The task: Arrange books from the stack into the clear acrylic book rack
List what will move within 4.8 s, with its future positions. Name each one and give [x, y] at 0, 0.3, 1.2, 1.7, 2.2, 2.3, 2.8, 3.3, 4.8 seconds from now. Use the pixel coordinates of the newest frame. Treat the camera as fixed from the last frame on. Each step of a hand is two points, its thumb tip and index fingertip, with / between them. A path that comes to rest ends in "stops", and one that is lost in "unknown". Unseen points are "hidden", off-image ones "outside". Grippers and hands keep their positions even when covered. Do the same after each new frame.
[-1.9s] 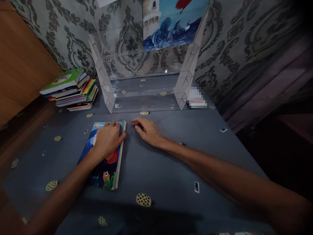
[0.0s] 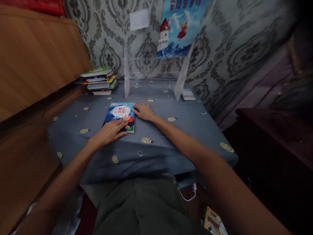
left hand: [128, 132]/[129, 124] [127, 132]/[127, 124] [123, 127]/[126, 124] [124, 127]/[127, 125] [130, 128]/[129, 127] stops
right hand: [132, 110]/[132, 107] [132, 115]/[130, 113] [135, 126]/[129, 122] [131, 127]/[128, 123] stops

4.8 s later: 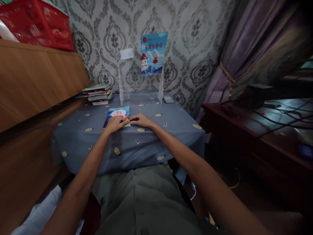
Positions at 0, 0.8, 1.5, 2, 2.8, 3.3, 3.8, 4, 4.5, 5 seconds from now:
right hand: [129, 123]/[127, 121] [129, 123]/[127, 121] [129, 125]/[126, 122] [128, 126]/[126, 122] [131, 127]/[130, 128] [131, 126]/[130, 128] [131, 126]/[130, 128] [131, 126]/[130, 128] [132, 125]/[129, 126] [131, 126]/[131, 128]

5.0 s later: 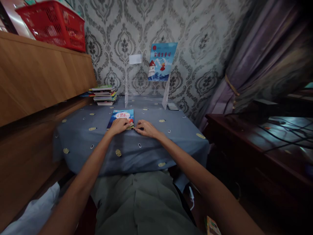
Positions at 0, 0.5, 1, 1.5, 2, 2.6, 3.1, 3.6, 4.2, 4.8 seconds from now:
left hand: [130, 124]/[129, 127] [130, 124]/[129, 127] [129, 124]/[129, 127] [130, 124]/[129, 128] [130, 124]/[129, 127] [129, 124]/[129, 128] [129, 125]/[129, 128] [129, 125]/[130, 128] [128, 128]/[133, 127] [134, 121]/[134, 118]
right hand: [135, 129]/[134, 131] [135, 129]/[134, 130] [135, 128]/[136, 131] [135, 129]/[133, 130] [135, 128]/[133, 129] [136, 127]/[133, 126] [137, 128]/[132, 125] [136, 127]/[132, 126] [135, 131]/[133, 130] [135, 132]/[133, 131]

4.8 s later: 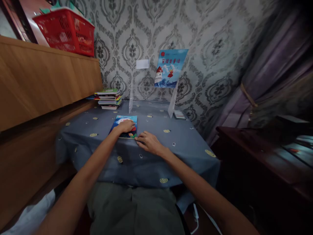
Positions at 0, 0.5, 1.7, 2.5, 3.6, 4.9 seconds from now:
blue picture book with orange fish cover: [124, 126] [126, 127] [129, 120] [145, 105] [144, 110] [142, 112]
left hand: [136, 128]/[136, 125] [137, 121]/[137, 118] [123, 114]/[124, 114] [139, 103]/[138, 105] [142, 114]/[142, 117] unknown
right hand: [137, 142]/[134, 140] [138, 140]/[135, 140] [134, 122]/[141, 113] [151, 120]/[148, 117] [152, 122]/[149, 123] [150, 124]/[149, 124]

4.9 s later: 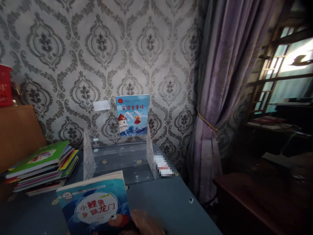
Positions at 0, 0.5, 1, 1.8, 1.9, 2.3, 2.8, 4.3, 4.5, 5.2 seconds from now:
blue picture book with orange fish cover: [97, 211] [98, 206] [101, 206] [101, 201] [100, 201] [101, 205] [111, 183] [135, 119] [133, 119] [134, 127]
right hand: outside/[118, 228] [121, 229]/[120, 223] [119, 233]/[118, 223] [119, 224]/[122, 216] [119, 224]/[122, 215] [121, 227]/[119, 212] [130, 202]/[128, 193] [144, 134]/[144, 132] [145, 133]/[143, 130] [147, 132]/[148, 132]

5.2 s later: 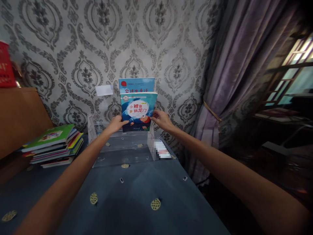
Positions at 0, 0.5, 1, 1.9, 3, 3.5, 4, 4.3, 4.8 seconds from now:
green cover book: [49, 136] [49, 136] [49, 136] [49, 136] [49, 136] [50, 136] [49, 138] [44, 149] [51, 197]
left hand: [129, 120]/[126, 124] [127, 120]/[124, 123] [124, 121]/[123, 119] [122, 119]/[123, 120] [114, 128]/[116, 122] [65, 143]/[61, 134] [50, 146]/[56, 142] [46, 161]/[54, 155] [67, 216]/[66, 207]
right hand: [150, 118]/[151, 118] [151, 116]/[152, 116] [150, 116]/[151, 115] [151, 119]/[152, 116] [150, 131]/[150, 127] [118, 186]/[115, 186] [115, 190]/[112, 191] [98, 189]/[97, 188] unknown

